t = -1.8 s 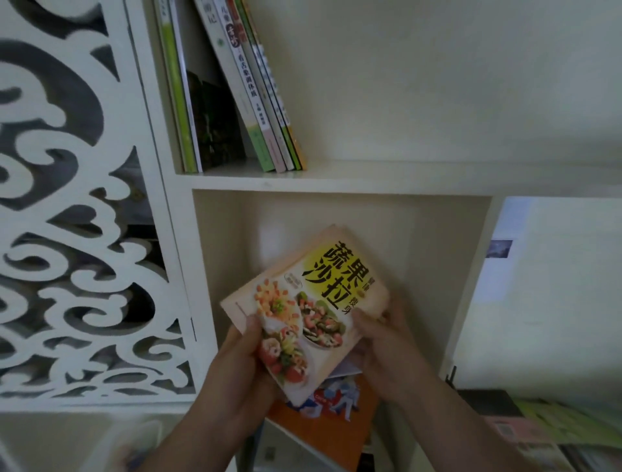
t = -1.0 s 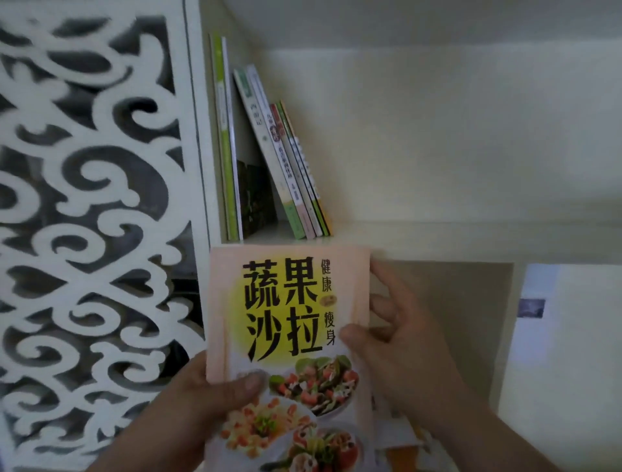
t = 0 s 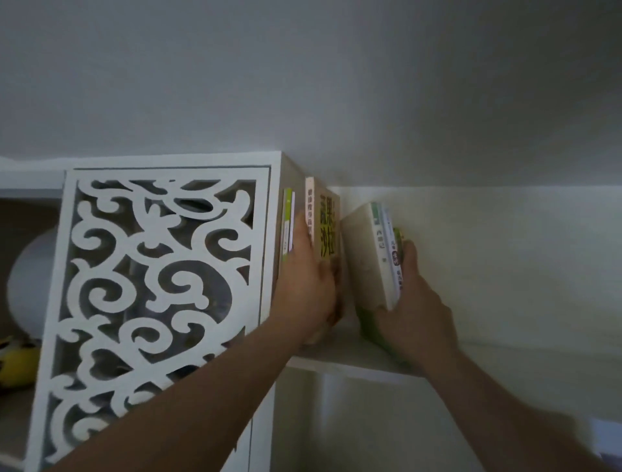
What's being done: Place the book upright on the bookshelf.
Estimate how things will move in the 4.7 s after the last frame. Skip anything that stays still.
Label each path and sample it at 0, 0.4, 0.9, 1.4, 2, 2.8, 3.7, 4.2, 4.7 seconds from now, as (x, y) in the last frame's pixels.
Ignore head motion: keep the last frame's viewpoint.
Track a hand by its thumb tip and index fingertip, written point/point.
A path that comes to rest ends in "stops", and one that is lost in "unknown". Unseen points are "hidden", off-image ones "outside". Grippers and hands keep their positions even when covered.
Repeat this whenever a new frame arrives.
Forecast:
pink salad cookbook: (324, 248) (316, 281) (297, 247) (298, 268) (298, 268) (298, 268) (298, 268) (298, 268) (330, 262)
Duzhe magazine with red and grey cover: hidden hidden hidden outside outside outside (196, 393) (220, 383) (226, 368)
bunch of thin pale-spined paperbacks: (377, 263) (334, 259) (328, 262) (336, 286) (336, 286) (336, 286) (320, 246) (319, 247) (344, 246)
small orange-spined booklet: (399, 238) (349, 247) (341, 246) (357, 285) (357, 285) (357, 285) (343, 243) (342, 245) (374, 239)
small green-spined booklet: (396, 238) (344, 247) (337, 247) (362, 308) stops
left hand: (326, 260)/(303, 204) (323, 291)/(316, 218) (310, 283)/(315, 226) outside outside outside (177, 431)/(179, 405) (204, 430)/(204, 391) (218, 390)/(214, 371)
right hand: (367, 308)/(409, 239) (336, 302)/(359, 240) (317, 314)/(349, 247) outside outside outside (291, 302)/(323, 217) (286, 293)/(324, 218) (325, 280)/(364, 214)

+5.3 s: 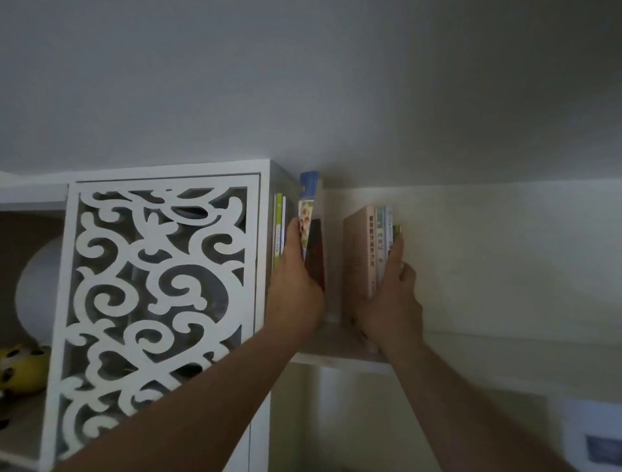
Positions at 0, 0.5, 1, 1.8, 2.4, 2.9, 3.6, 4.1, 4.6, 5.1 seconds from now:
pink salad cookbook: (362, 268) (332, 265) (307, 262) (315, 285) (315, 285) (315, 285) (315, 285) (315, 285) (311, 272) (354, 258)
Duzhe magazine with red and grey cover: (313, 248) (305, 275) (298, 281) (292, 271) stops
pale yellow Modern Chinese textbook: outside outside outside outside (384, 470) outside outside outside (207, 283) (306, 258)
bunch of thin pale-spined paperbacks: (383, 248) (344, 246) (312, 240) (331, 285) (331, 285) (331, 285) (331, 285) (331, 285) (319, 257) (375, 247)
small orange-spined booklet: (398, 232) (357, 229) (331, 242) (354, 293) (354, 293) (354, 293) (354, 293) (354, 293) hidden hidden
left hand: (314, 272)/(292, 217) (301, 285)/(294, 224) (300, 308)/(284, 236) outside outside outside (329, 453)/outside outside (222, 301)/(197, 279) (302, 271)/(294, 243)
right hand: (355, 289)/(404, 235) (327, 293)/(361, 232) (304, 298)/(322, 234) outside outside/(401, 469) outside outside outside (300, 303)/(330, 233) (347, 281)/(385, 227)

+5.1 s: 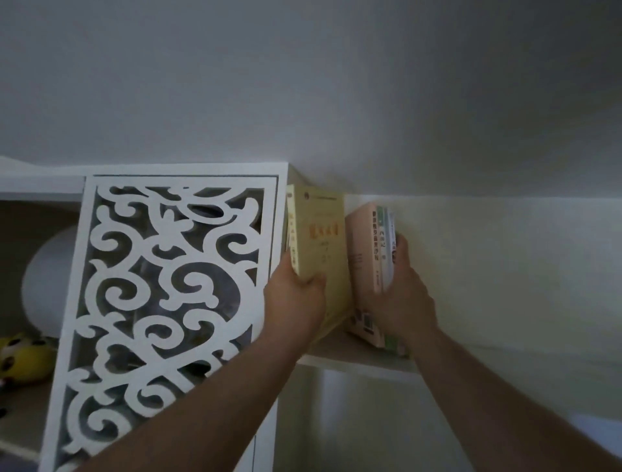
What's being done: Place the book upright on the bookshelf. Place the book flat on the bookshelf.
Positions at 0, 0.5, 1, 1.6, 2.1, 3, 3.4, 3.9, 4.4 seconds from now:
pink salad cookbook: (365, 263) (328, 262) (325, 269) (330, 287) stops
pale yellow Modern Chinese textbook: (321, 261) (317, 266) (317, 272) (322, 289) stops
bunch of thin pale-spined paperbacks: (387, 253) (339, 253) (333, 257) (347, 289) stops
small orange-spined booklet: hidden hidden (356, 266) (382, 303) stops
small green-spined booklet: hidden hidden (350, 263) (367, 294) stops
left hand: (317, 273)/(309, 245) (316, 270)/(340, 271) (349, 464)/(357, 436) outside outside outside outside outside outside
right hand: (359, 286)/(399, 234) (325, 281)/(354, 242) (325, 328)/(344, 263) outside outside outside outside outside outside

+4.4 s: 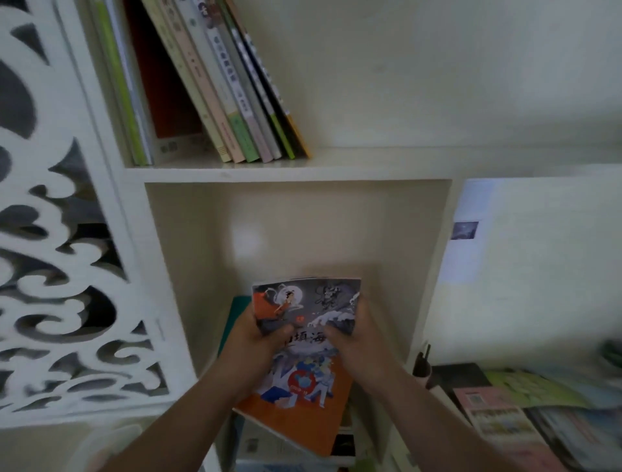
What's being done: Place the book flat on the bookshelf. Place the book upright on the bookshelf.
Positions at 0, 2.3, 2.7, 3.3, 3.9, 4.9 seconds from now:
orange magazine with doctor illustration: (299, 394) (312, 376) (303, 350) hidden hidden hidden
left hand: (294, 328)/(291, 308) (319, 361)/(273, 357) (292, 353)/(290, 323) unknown
right hand: (317, 322)/(334, 287) (345, 371)/(345, 389) (338, 372)/(343, 340) unknown

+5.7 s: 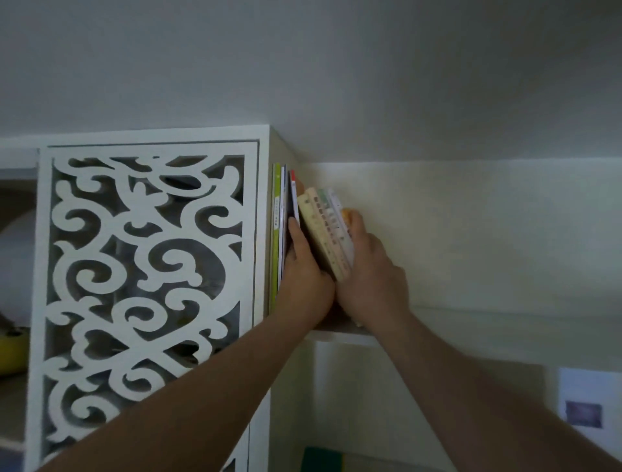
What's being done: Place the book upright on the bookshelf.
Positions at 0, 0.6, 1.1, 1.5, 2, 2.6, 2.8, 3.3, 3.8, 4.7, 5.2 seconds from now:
pink salad cookbook: (332, 238) (327, 253) (354, 238) (368, 238) (399, 234) (325, 251) (325, 251) (348, 293) (329, 254) stops
Duzhe magazine with red and grey cover: (287, 229) (287, 229) (301, 226) (297, 210) (284, 182) (284, 246) stops
pale yellow Modern Chinese textbook: (321, 238) (317, 255) (335, 244) (340, 243) (366, 243) (314, 256) (316, 255) (340, 298) (321, 257) stops
orange magazine with doctor illustration: (296, 209) (295, 248) (319, 223) (305, 228) (300, 234) (289, 215) (290, 224) (296, 251) stops
white and teal math workbook: (345, 463) (345, 463) (345, 463) (345, 463) (345, 463) (345, 463) (345, 463) (345, 463) (345, 463) outside outside
bunch of thin pale-spined paperbacks: (339, 226) (339, 242) (365, 228) (378, 228) (411, 225) (336, 241) (338, 245) (364, 280) (348, 254) stops
small orange-spined booklet: (347, 216) (352, 230) (377, 214) (387, 213) (426, 213) (349, 232) (352, 239) (378, 276) (382, 264) stops
small green-spined booklet: hidden (347, 231) (373, 216) (365, 220) (355, 226) (344, 232) (347, 240) (374, 276) (376, 264) stops
left hand: (320, 267)/(293, 212) (303, 277)/(286, 230) (301, 282)/(295, 267) (303, 242)/(294, 235) (299, 244)/(281, 187) (303, 264)/(295, 202) (317, 269)/(306, 212) (357, 228)/(352, 209) (374, 387)/(387, 349) outside outside/(334, 459)
right hand: (326, 273)/(357, 210) (314, 277)/(364, 207) (338, 271)/(386, 209) (352, 273)/(401, 209) (375, 271)/(439, 213) (316, 293)/(358, 220) (315, 306)/(355, 236) (351, 298)/(363, 266) (404, 365)/(391, 333) outside outside

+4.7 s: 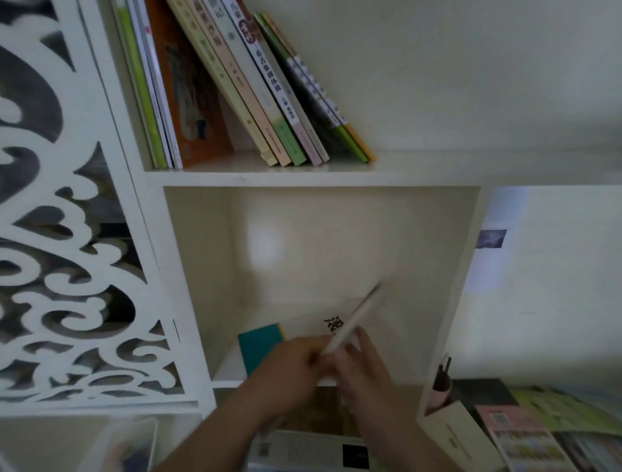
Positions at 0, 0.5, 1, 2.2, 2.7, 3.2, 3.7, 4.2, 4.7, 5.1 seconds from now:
pink salad cookbook: (241, 86) (241, 86) (241, 86) (234, 62) (202, 14) (192, 39) (201, 14) (369, 30) (427, 27) (318, 31)
Duzhe magazine with red and grey cover: (158, 88) (158, 88) (158, 88) (158, 88) (158, 88) (163, 40) (177, 24) (354, 21) (407, 35) (297, 39)
pale yellow Modern Chinese textbook: (226, 86) (226, 86) (226, 86) (215, 60) (179, 20) (173, 41) (186, 20) (362, 26) (421, 32) (310, 35)
orange magazine with doctor illustration: (190, 97) (190, 97) (190, 97) (190, 97) (190, 97) (186, 52) (195, 36) (356, 34) (406, 47) (303, 52)
white and teal math workbook: (316, 341) (328, 379) hidden hidden hidden outside outside outside outside outside
bunch of thin pale-spined paperbacks: (267, 86) (267, 86) (267, 86) (251, 46) outside (209, 3) outside outside outside outside
small orange-spined booklet: (321, 90) (321, 90) (321, 90) (259, 15) outside outside outside outside outside outside
small green-spined booklet: (313, 91) (313, 91) (313, 91) (256, 23) outside outside outside outside outside outside
tall lime-green and white thin books: (143, 88) (143, 88) (143, 88) (143, 88) (143, 88) (146, 40) (164, 33) (316, 42) (358, 51) (280, 47)
left hand: (339, 355)/(349, 354) (286, 335)/(268, 305) unknown
right hand: (331, 344)/(346, 325) (374, 374)/(371, 344) unknown

